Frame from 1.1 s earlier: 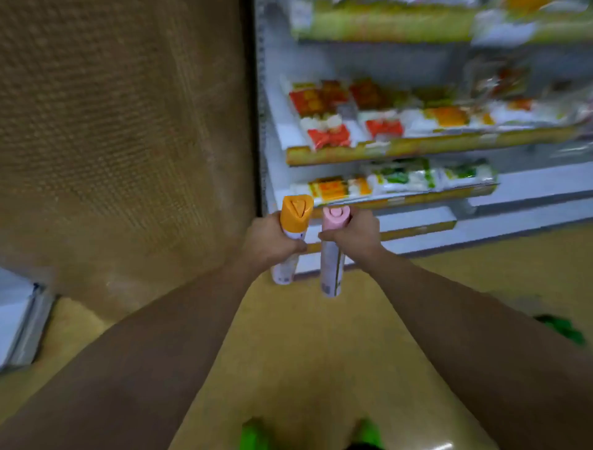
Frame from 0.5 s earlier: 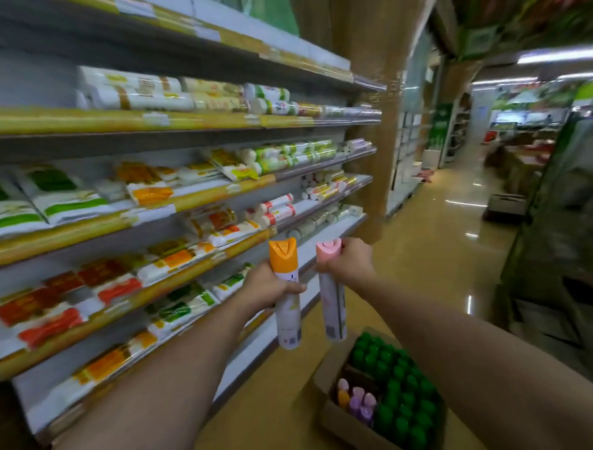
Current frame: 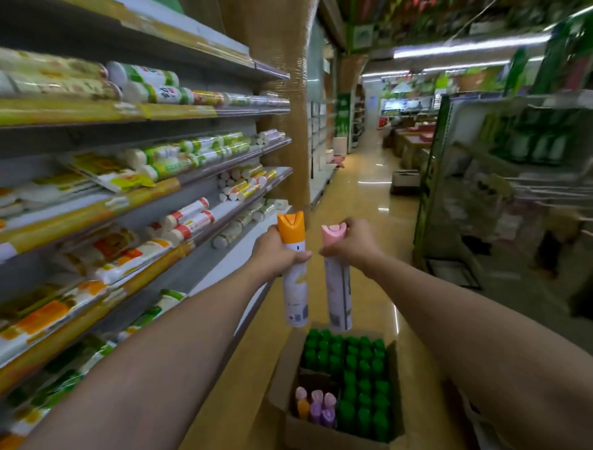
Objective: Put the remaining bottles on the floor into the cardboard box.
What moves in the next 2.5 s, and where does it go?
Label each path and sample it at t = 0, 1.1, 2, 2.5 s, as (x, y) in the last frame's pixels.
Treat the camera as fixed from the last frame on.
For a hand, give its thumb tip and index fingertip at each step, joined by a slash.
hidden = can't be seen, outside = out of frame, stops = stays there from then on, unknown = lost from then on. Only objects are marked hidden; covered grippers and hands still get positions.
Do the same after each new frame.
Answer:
white spray can with orange cap: (295, 270) (317, 307) (321, 386) (324, 357)
white spray can with pink cap: (337, 276) (333, 318) (328, 388) (331, 358)
left hand: (314, 254)/(290, 235) (319, 310)/(316, 306) (321, 387)/(319, 382) (328, 356)/(325, 350)
right hand: (318, 250)/(336, 237) (333, 318)/(336, 317) (329, 385)/(329, 384) (335, 356)/(335, 354)

